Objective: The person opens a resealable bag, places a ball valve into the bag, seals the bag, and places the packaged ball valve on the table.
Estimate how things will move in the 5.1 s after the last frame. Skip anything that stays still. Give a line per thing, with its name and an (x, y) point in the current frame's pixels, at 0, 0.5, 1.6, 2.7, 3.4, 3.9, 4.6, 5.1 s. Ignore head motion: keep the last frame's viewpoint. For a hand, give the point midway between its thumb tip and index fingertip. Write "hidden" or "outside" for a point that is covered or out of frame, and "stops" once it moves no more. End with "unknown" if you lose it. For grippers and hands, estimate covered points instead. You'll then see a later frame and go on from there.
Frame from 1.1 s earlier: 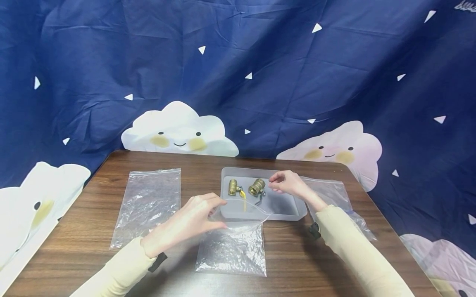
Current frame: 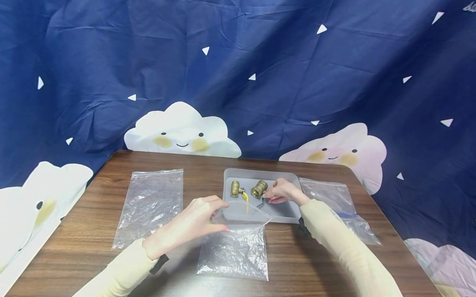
large brass ball valve with dark handle: (260, 189) (259, 189) (255, 191) (260, 176) (258, 168) (254, 166) (240, 189) (238, 201)
right hand: (270, 196) (272, 194) (267, 192) (271, 178) (272, 169) (270, 167) (257, 189) (254, 200)

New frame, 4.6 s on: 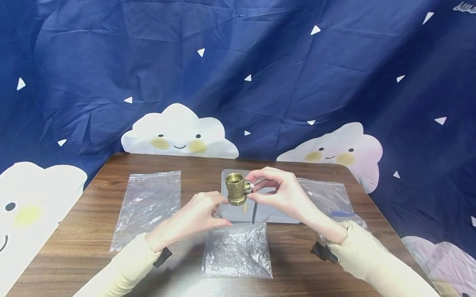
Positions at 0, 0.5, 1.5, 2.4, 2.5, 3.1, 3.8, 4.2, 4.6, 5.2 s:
large brass ball valve with dark handle: (237, 189) (235, 201) (237, 215) (240, 226) (240, 228) (240, 235) (242, 235) (243, 235) (242, 234) (239, 238)
clear resealable plastic bag: (237, 243) (237, 247) (237, 250) (240, 251) (240, 252) (240, 254) (238, 253) (240, 250) stops
left hand: (237, 214) (232, 217) (238, 211) (241, 213) (241, 214) (240, 219) (241, 221) (240, 221) (241, 224) (228, 214)
right hand: (253, 189) (251, 199) (249, 210) (244, 220) (243, 221) (247, 229) (254, 218) (274, 236) (282, 227) (278, 216)

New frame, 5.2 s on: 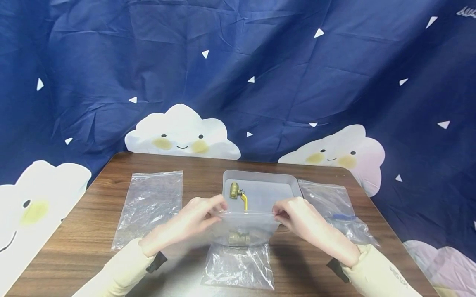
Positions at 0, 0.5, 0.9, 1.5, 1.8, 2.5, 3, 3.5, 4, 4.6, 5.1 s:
large brass ball valve with dark handle: (239, 238) (239, 243) (238, 252) (238, 260) (237, 254) (237, 244) stops
clear resealable plastic bag: (241, 247) (242, 244) (242, 238) (242, 231) (242, 226) (243, 218) (241, 220) (240, 220) (239, 221) stops
left hand: (229, 214) (223, 211) (221, 203) (218, 194) (217, 191) (218, 186) (222, 189) (226, 189) (228, 191) (235, 196) (242, 196)
right hand: (279, 217) (281, 212) (284, 206) (293, 197) (294, 197) (294, 192) (285, 192) (280, 192) (273, 193) (266, 198) (261, 199)

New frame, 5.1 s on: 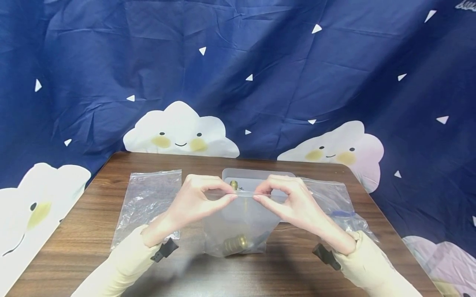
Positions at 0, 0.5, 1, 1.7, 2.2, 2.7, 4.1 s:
left hand: (241, 196) (247, 198) (246, 199) (226, 197) (219, 193) (216, 188) (211, 186)
right hand: (261, 198) (257, 200) (254, 201) (273, 199) (285, 197) (292, 193) (263, 232)

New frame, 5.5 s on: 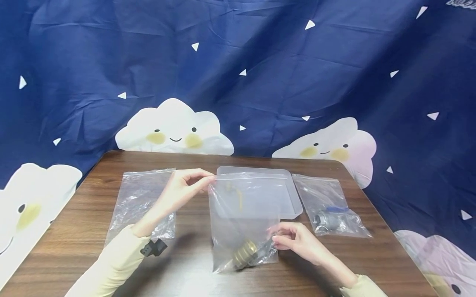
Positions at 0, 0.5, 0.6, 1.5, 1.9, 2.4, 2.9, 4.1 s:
large brass ball valve with dark handle: (245, 254) (249, 257) (250, 257) (263, 264) (274, 269) (286, 271) (296, 274) (325, 281)
clear resealable plastic bag: (245, 221) (249, 221) (250, 222) (265, 226) (278, 231) (288, 234) (298, 238) (323, 245)
left hand: (221, 179) (227, 197) (227, 200) (244, 215) (256, 230) (255, 231) (220, 208) (134, 185)
right hand: (275, 236) (280, 241) (280, 241) (294, 247) (308, 253) (320, 257) (331, 260) (362, 266)

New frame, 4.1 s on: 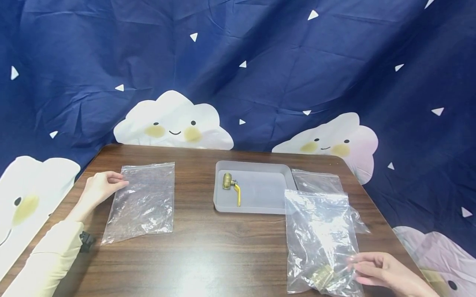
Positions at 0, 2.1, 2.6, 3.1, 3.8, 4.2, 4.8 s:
large brass ball valve with dark handle: (323, 277) (340, 266) (341, 263) (340, 261) (345, 267) stops
clear resealable plastic bag: (321, 242) (335, 236) stops
clear resealable plastic bag: (143, 200) (143, 200) (143, 200) (143, 200) (145, 200) (146, 201) (152, 203)
right hand: (359, 263) (368, 249) (368, 247) (366, 249) (364, 240) (343, 234) (290, 227)

